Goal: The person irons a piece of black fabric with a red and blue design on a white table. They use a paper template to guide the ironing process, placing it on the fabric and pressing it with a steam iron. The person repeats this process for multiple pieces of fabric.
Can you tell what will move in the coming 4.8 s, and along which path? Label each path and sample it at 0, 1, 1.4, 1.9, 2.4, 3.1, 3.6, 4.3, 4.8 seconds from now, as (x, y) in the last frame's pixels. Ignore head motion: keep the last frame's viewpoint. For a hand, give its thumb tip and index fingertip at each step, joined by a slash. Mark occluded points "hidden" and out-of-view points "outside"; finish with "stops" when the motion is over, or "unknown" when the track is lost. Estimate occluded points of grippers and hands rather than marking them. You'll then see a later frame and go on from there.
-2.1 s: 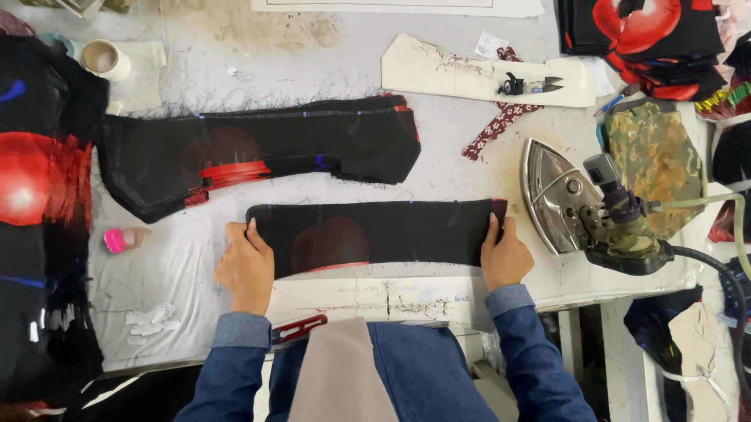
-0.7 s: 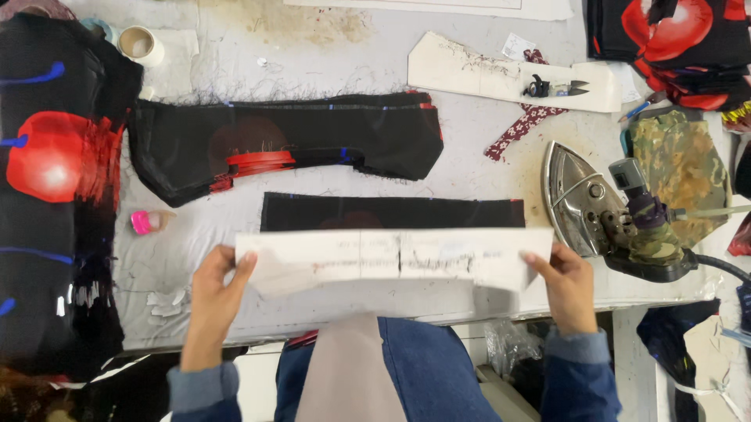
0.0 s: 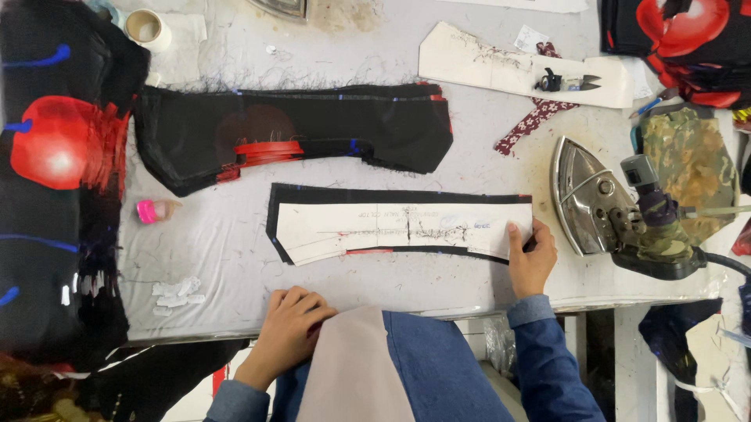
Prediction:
red thread snips: (315, 331) (348, 300) stops
left hand: (323, 326)/(333, 319) (310, 229)/(299, 214) (314, 228)/(303, 212) (308, 229)/(305, 213) (309, 230)/(304, 214) (293, 237)/(283, 222) (274, 250)/(261, 233) (279, 233)/(280, 212) (285, 227)/(282, 213)
right hand: (512, 225)/(529, 221) (509, 231)/(526, 233) (510, 228)/(528, 232) (528, 253)/(532, 238) (506, 256)/(504, 239) stops

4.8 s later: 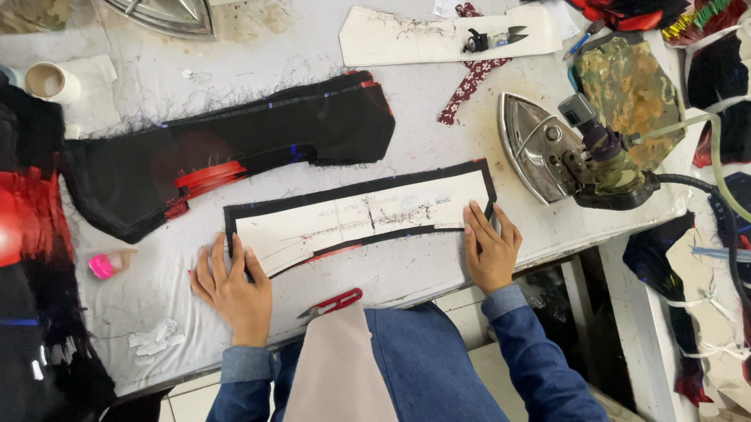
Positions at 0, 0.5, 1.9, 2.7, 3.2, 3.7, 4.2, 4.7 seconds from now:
red thread snips: (332, 305) (332, 305) (438, 253) (433, 244) (404, 271) (313, 270) stops
left hand: (245, 251)/(239, 239) (243, 254)/(236, 241) (424, 240)/(432, 214) (422, 237)/(435, 219) (328, 227)/(348, 213) (303, 250)/(320, 206) stops
right hand: (468, 227)/(466, 209) (467, 230)/(464, 212) (444, 238)/(426, 261) (437, 234)/(427, 261) (407, 261)/(392, 279) (320, 266)/(315, 296) stops

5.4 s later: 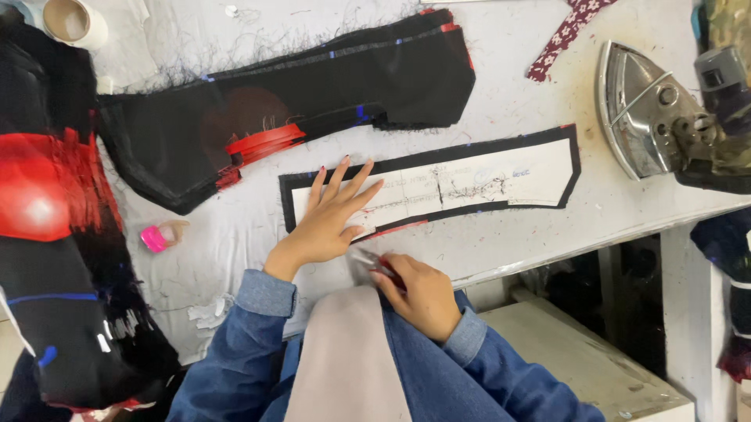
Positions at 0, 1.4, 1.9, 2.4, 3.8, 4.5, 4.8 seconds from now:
red thread snips: (378, 265) (365, 274) stops
steam iron with camouflage-wrapped handle: (681, 121) (681, 124) (558, 232) (544, 219) (506, 209) (419, 227) (497, 223)
left hand: (363, 231)/(384, 185) (485, 204)/(467, 203) (478, 199)/(464, 202) (428, 224)/(408, 202) (378, 229)/(362, 213) (302, 207)/(315, 199) (390, 233)/(331, 189)
right hand: (377, 273)/(382, 263) (700, 73)/(705, 102) (537, 262)/(556, 232) (529, 243)/(541, 216) (499, 225)/(513, 201) (396, 260)/(416, 227) (483, 250)/(492, 223)

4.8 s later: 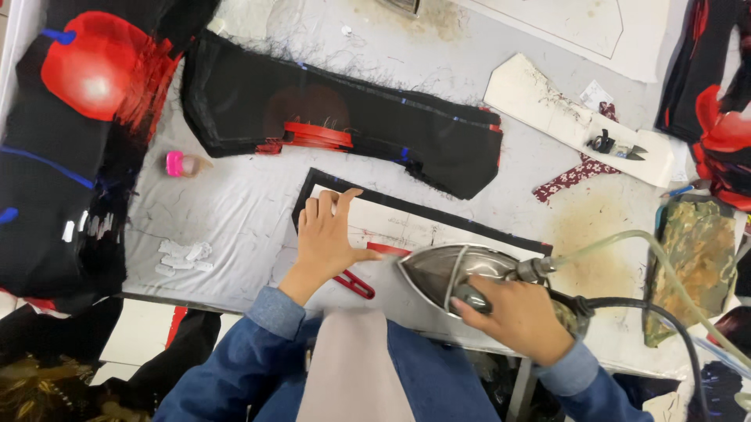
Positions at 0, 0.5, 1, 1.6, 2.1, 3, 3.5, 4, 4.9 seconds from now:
black fabric collar piece: (418, 231) (418, 231) (418, 231) (445, 237) (375, 189) (356, 115) stops
white paper template: (417, 233) (417, 233) (419, 225) (447, 302) stops
steam iron with camouflage-wrapped handle: (479, 286) (643, 273) stops
black fabric piece with red and blue print: (80, 127) (80, 127) (80, 127) (80, 127) (80, 127) (80, 127) (102, 127) (87, 120) (447, 273)
left hand: (386, 254)/(356, 194) (320, 224)/(328, 195) (326, 248)/(291, 195) (365, 205)/(357, 209) (247, 160)/(256, 174) (187, 166)/(167, 154) (82, 154)/(72, 154) outside/(11, 153) (462, 258)/(470, 233)
right hand: (458, 304)/(472, 286) (588, 244)/(592, 229) (487, 236)/(483, 230) (388, 281)/(378, 252) (503, 202)/(498, 192) (489, 216)/(509, 204) (492, 214)/(511, 204) (476, 222)/(478, 210) (480, 337)/(462, 274)

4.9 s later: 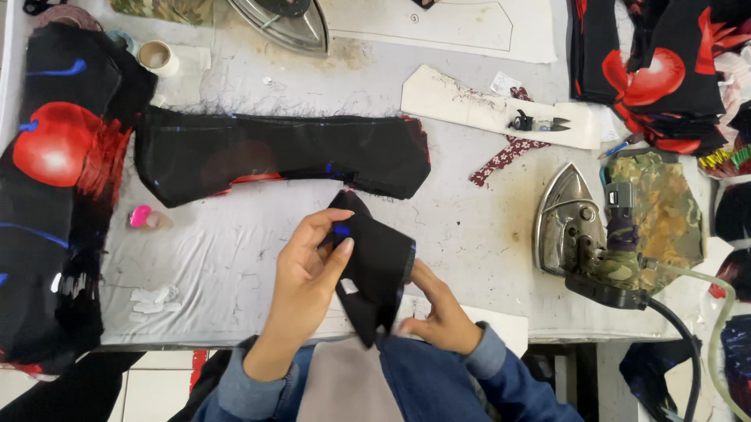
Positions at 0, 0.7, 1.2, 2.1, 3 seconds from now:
black fabric piece with red and blue print: (371, 267) (364, 246) (359, 261) (361, 269) (358, 269)
left hand: (348, 241)/(351, 219) (357, 275)/(365, 245) (377, 339)/(363, 317) (381, 324)/(381, 338) (375, 327)/(378, 344)
right hand: (403, 317)/(387, 266) (399, 276)/(405, 261) (379, 304)/(374, 295) (395, 316)/(382, 309) (393, 320)/(389, 319)

